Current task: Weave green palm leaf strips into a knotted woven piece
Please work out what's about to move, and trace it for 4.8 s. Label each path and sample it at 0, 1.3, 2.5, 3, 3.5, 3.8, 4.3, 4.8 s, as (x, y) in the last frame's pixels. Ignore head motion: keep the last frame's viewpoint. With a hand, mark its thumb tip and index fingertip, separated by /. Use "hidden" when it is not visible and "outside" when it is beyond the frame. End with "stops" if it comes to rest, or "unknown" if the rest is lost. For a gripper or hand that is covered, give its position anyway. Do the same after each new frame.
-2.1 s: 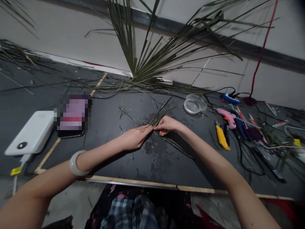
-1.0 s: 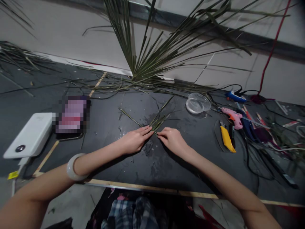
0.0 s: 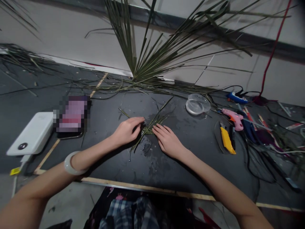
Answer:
left hand: (141, 127)/(146, 122) (145, 138)/(151, 134) (149, 139)/(155, 131) stops
right hand: (159, 139)/(151, 131) (160, 139)/(150, 130) (159, 137)/(151, 131) (158, 113)/(159, 112) (163, 105)/(167, 105) (167, 103)/(171, 93) (160, 125)/(153, 122) (158, 128)/(158, 127)

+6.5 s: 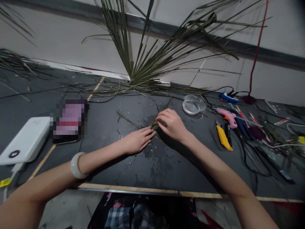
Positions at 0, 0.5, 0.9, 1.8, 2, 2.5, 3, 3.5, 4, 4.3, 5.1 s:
right hand: (156, 121)/(154, 122) (157, 132)/(152, 131) (156, 133)/(152, 131) (155, 133)/(151, 133) (156, 133)/(152, 132) (155, 133)/(153, 134) (155, 133)/(152, 133) (155, 134)/(152, 132) (155, 134)/(152, 133) (157, 134)/(152, 131) (157, 135)/(150, 131)

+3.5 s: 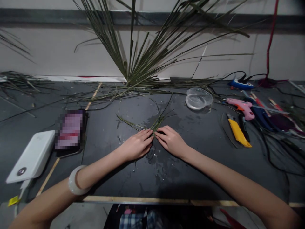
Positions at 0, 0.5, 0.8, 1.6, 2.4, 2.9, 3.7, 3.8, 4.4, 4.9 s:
left hand: (151, 144)/(154, 138) (150, 144)/(153, 137) (150, 145)/(153, 138) (150, 145)/(153, 139) (149, 145)/(153, 139) (149, 146)/(154, 139) (150, 145)/(153, 139) (150, 145)/(152, 140) (141, 130)/(140, 126) (139, 126)/(140, 122)

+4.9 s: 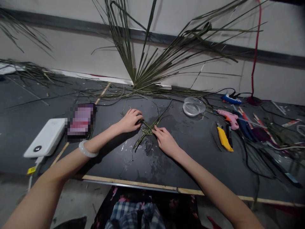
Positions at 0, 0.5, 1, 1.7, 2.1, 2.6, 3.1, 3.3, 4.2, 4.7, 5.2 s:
left hand: (141, 123)/(142, 120) (155, 116)/(149, 98) (158, 122)/(158, 120) (157, 124)/(156, 125) (155, 122)/(154, 124) (149, 126)/(147, 126) (152, 126)/(152, 123) (153, 128)/(153, 125) (153, 129)/(154, 126) (151, 126)/(154, 126) (150, 126)/(152, 127)

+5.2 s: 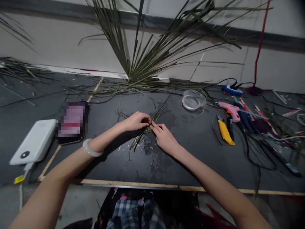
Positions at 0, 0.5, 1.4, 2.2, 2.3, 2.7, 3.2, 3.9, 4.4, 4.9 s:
left hand: (148, 124)/(150, 124) (147, 125)/(144, 122) (136, 118)/(133, 117) (133, 121)/(132, 123) (133, 121)/(131, 125) (137, 98)/(144, 116) (153, 120)/(151, 118) (150, 120)/(150, 117) (147, 117)/(144, 117) (143, 128)/(142, 127)

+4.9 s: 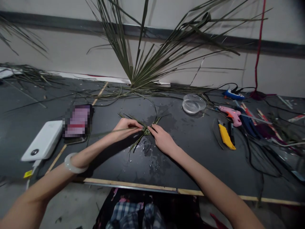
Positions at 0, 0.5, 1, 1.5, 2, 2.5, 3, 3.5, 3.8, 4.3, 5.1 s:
left hand: (143, 130)/(142, 129) (155, 121)/(156, 118) (146, 131)/(148, 128) (145, 132)/(149, 129) (146, 131)/(150, 127) (146, 132)/(150, 129) (139, 120)/(146, 118) (136, 118)/(149, 123) (141, 127)/(142, 128) (145, 127)/(146, 132) (149, 138)/(153, 132)
right hand: (157, 134)/(148, 127) (156, 134)/(148, 127) (156, 133)/(149, 125) (156, 134)/(148, 127) (156, 134)/(148, 127) (156, 134)/(148, 125) (156, 134)/(148, 126) (155, 135)/(148, 126) (156, 135)/(147, 126) (156, 134)/(148, 126) (161, 123)/(155, 124)

